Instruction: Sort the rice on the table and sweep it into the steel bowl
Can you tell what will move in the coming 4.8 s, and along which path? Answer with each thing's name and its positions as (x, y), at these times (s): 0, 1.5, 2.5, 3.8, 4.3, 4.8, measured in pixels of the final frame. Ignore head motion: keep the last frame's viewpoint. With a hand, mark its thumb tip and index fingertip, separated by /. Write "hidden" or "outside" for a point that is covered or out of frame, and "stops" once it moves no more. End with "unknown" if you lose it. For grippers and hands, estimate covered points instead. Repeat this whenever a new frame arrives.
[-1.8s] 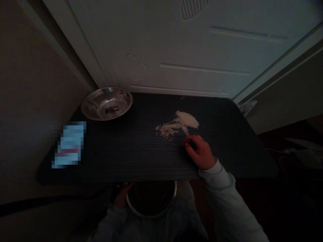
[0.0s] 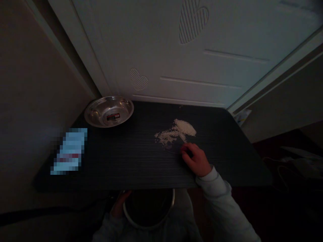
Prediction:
steel bowl with dark interior: (148, 207) (149, 207) (152, 212) (153, 206) (152, 211) (153, 213)
translucent plastic scraper card: (175, 149) (164, 162) (161, 162) (159, 160) (160, 160) (159, 165)
left hand: (132, 192)/(129, 193) (133, 190)/(128, 193) (133, 212)/(137, 205) (134, 208)/(133, 211) (134, 205)/(134, 208) (135, 206)/(136, 209)
right hand: (184, 153)/(181, 151) (171, 168)/(169, 163) (169, 170)/(163, 157) (168, 168)/(162, 157) (169, 168)/(163, 156) (167, 174)/(161, 161)

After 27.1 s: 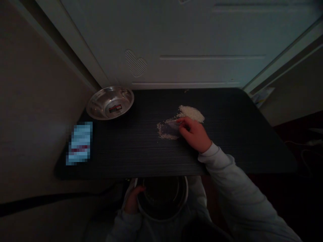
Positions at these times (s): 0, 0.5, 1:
steel bowl with dark interior: (162, 196) (157, 196) (146, 193)
translucent plastic scraper card: (172, 127) (157, 140) (143, 161)
left hand: (145, 185)/(147, 178) (140, 189)/(141, 190) (129, 190)/(130, 191)
right hand: (180, 128)/(175, 124) (164, 145)/(158, 139) (150, 166)/(143, 159)

